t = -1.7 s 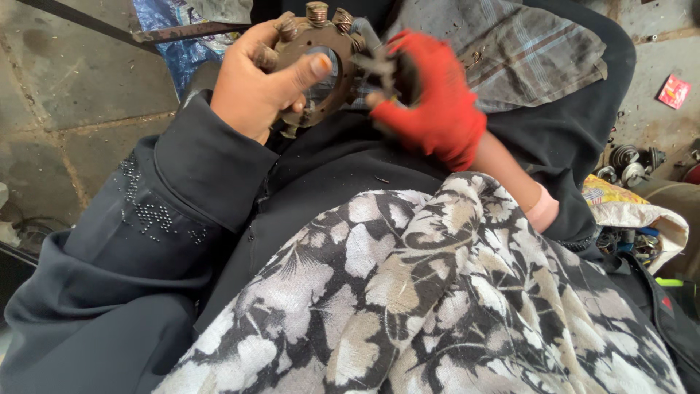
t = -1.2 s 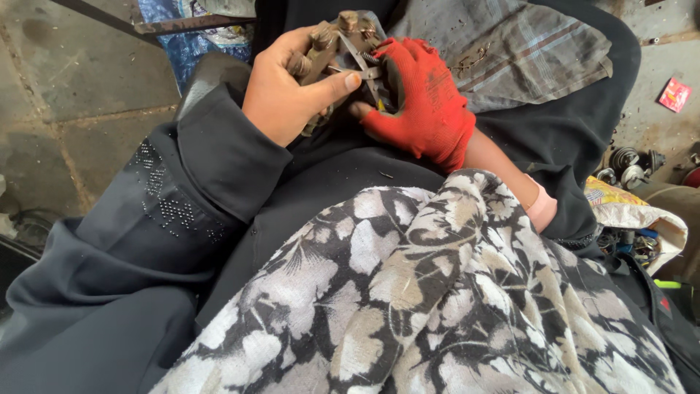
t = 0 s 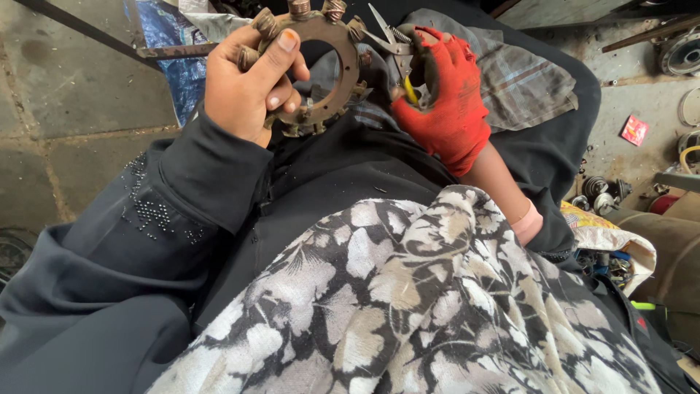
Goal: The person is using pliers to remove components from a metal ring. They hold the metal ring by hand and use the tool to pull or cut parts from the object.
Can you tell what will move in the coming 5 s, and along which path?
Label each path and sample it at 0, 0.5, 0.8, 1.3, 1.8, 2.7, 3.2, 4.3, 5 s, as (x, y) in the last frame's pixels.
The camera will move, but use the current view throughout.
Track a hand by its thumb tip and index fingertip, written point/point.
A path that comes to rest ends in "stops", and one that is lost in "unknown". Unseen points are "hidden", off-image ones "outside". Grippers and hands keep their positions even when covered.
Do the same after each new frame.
toothed metal stator ring with copper coils: (306, 68) (313, 70) (305, 58) (261, 38) (284, 52) (308, 83) (311, 85) (314, 70) (304, 63)
pliers with yellow and red handles: (399, 51) (398, 61) (396, 59) (366, 83) (390, 58) (371, 69) (366, 79) (381, 114) (370, 91)
left hand: (285, 37)/(293, 50) (290, 41)/(298, 55) (260, 20)/(268, 43) (250, 4)/(253, 19) (255, 11)/(261, 31) (307, 49)/(314, 85) (334, 90)/(324, 80) (318, 91)/(318, 51) (310, 67)/(309, 38)
right hand: (398, 94)/(408, 35) (398, 96)/(404, 54) (385, 105)/(402, 43) (373, 129)/(376, 69) (381, 109)/(397, 47) (383, 106)/(389, 51) (378, 115)/(381, 64) (391, 165)/(370, 141) (373, 137)/(359, 122)

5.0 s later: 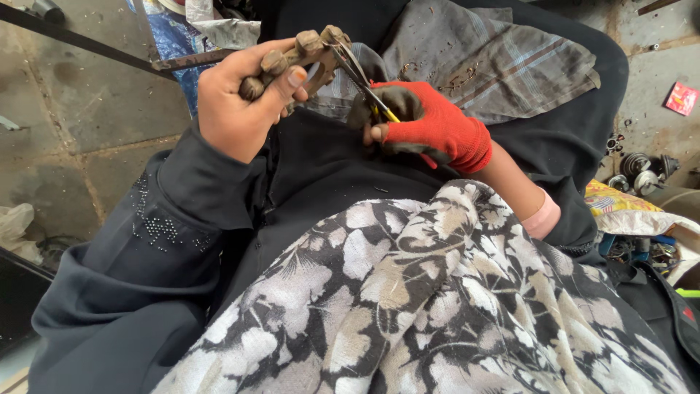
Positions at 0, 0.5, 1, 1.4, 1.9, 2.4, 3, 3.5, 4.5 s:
toothed metal stator ring with copper coils: (295, 70) (300, 74) (298, 74) (303, 74) (316, 81) (320, 88) (324, 95) stops
pliers with yellow and red handles: (366, 90) (364, 78) (364, 76) (385, 56) (374, 75) (375, 81) (380, 73) (373, 75) (376, 86)
left hand: (301, 73)/(299, 44) (305, 56)/(289, 48) (302, 54)/(286, 48) (300, 65)/(287, 60) (331, 92)/(314, 82) (330, 98)/(318, 90) (327, 84)/(312, 81) (325, 89)/(313, 84) (333, 102)/(334, 75)
right hand: (372, 137)/(360, 121) (372, 116)/(362, 108) (375, 117)/(360, 114) (376, 92)/(400, 40) (369, 114)/(385, 58) (372, 110)/(388, 78) (376, 110)/(387, 66) (375, 105)/(382, 52) (380, 103)/(392, 61)

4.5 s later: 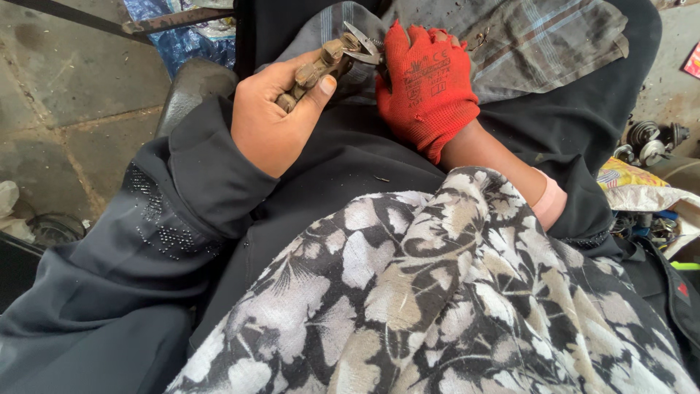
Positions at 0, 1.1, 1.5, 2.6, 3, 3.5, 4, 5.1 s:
toothed metal stator ring with copper coils: (317, 73) (332, 60) (329, 68) (332, 79) (331, 78) (335, 53) (317, 43) (313, 58)
pliers with yellow and red handles: (377, 60) (418, 30) (396, 44) (390, 67) (390, 61) (385, 64) (357, 63) (388, 28)
left hand: (330, 82)/(331, 50) (332, 66)/(328, 33) (332, 73)/(334, 45) (346, 93)/(345, 48) (345, 88)/(346, 50) (351, 68)/(330, 14) (340, 53)/(322, 1) (324, 58)/(322, 22)
right hand: (382, 80)/(397, 31) (400, 56)/(408, 38) (386, 62)/(403, 24) (383, 87)/(400, 63) (375, 92)/(361, 79) (376, 89)/(389, 50) (359, 139)/(367, 35) (402, 78)/(416, 2)

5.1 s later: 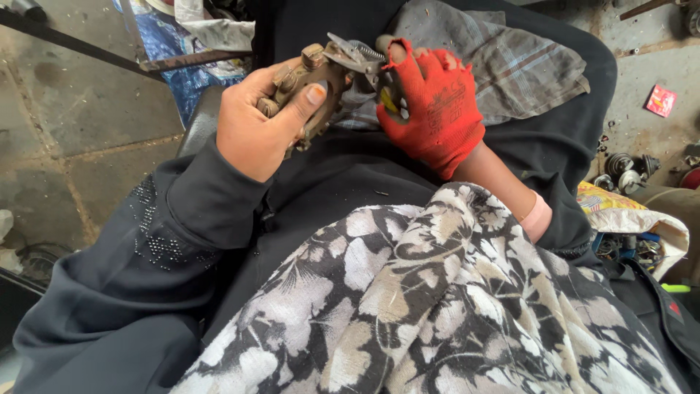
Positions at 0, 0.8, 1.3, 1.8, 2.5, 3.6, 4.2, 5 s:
toothed metal stator ring with copper coils: (310, 93) (306, 101) (303, 103) (294, 75) (289, 74) (302, 82) (297, 91) (288, 92)
pliers with yellow and red handles: (372, 69) (369, 79) (368, 87) (393, 110) (365, 94) (359, 74) (352, 79) (347, 84)
left hand: (319, 93)/(317, 65) (311, 98)/(314, 74) (311, 99)/(314, 77) (296, 86)/(294, 52) (300, 84)/(300, 56) (315, 78)/(314, 76) (314, 79)/(319, 70) (301, 90)/(303, 79)
right hand: (385, 109)/(394, 49) (367, 115)/(383, 44) (377, 123)/(380, 78) (389, 150)/(372, 121) (372, 137)/(370, 88) (358, 114)/(379, 54) (353, 135)/(366, 58) (355, 124)/(363, 79)

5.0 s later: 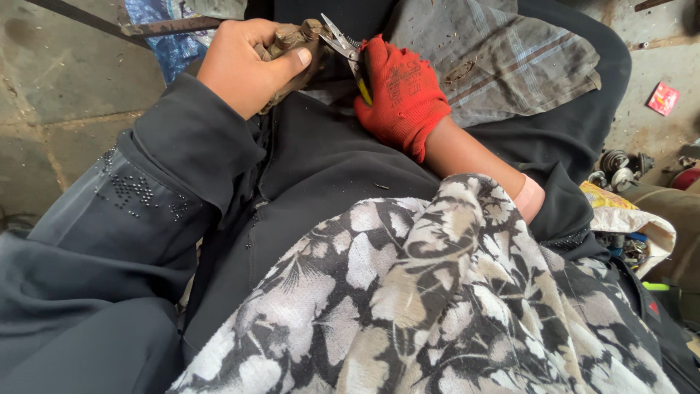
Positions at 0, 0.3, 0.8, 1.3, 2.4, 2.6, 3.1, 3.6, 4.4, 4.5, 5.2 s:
toothed metal stator ring with copper coils: (289, 57) (290, 57) (294, 52) (294, 55) (313, 76) (343, 101) (318, 71) (320, 102) (323, 96) (324, 92) (343, 97)
pliers with yellow and red handles: (352, 56) (352, 54) (357, 54) (374, 47) (375, 61) (368, 65) (391, 59) (388, 80) (401, 65) (399, 65) (396, 84)
left hand: (304, 56)/(306, 44) (303, 48)/(303, 34) (308, 59)/(307, 40) (301, 46)/(309, 32) (317, 67)/(326, 53) (345, 120)/(368, 101) (314, 54)/(327, 44) (317, 79)/(337, 70) (317, 68)/(324, 73) (318, 63)/(320, 71) (344, 104)/(353, 86)
right hand: (357, 100)/(370, 52) (362, 97)/(365, 46) (360, 96)/(369, 34) (378, 90)/(384, 29) (374, 88)/(383, 36) (368, 98)/(376, 50) (387, 85)/(401, 35) (385, 92)/(394, 53) (395, 91)/(400, 49) (393, 91)/(398, 45) (393, 93)/(391, 51)

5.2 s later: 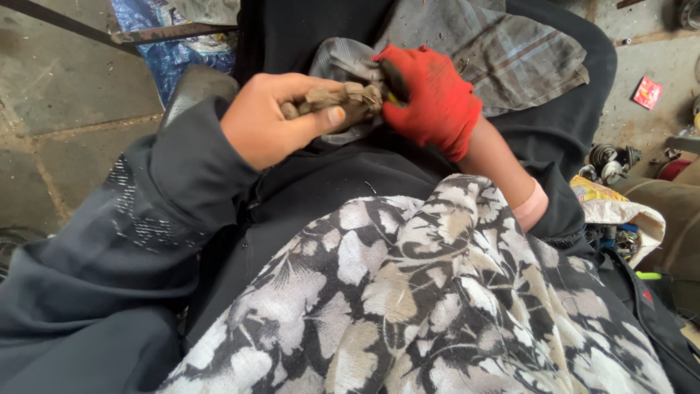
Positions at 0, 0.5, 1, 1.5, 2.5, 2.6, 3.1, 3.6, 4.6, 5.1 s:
toothed metal stator ring with copper coils: (334, 104) (298, 72) (313, 87) (326, 87) (324, 88) (324, 86) (321, 27) (293, 41) (302, 85) (289, 83)
pliers with yellow and red handles: (386, 90) (384, 70) (363, 72) (365, 78) (398, 36) (397, 30) (401, 34) (414, 26) (372, 69) (385, 59)
left hand: (335, 110)/(344, 93) (295, 50)/(302, 54) (323, 96)/(330, 72) (321, 112)/(324, 89) (302, 29)/(329, 34) (292, 16)/(328, 17) (279, 11)/(310, 12) (258, 6)/(288, 31) (302, 67)/(300, 93) (289, 64)/(294, 80)
right hand: (383, 99)/(380, 58) (383, 101)/(385, 53) (362, 96)/(371, 46) (368, 98)/(367, 56) (375, 70)/(365, 51) (380, 63)/(372, 47) (377, 59)/(363, 61) (380, 54)/(388, 6) (355, 91)/(366, 42) (374, 85)/(380, 42)

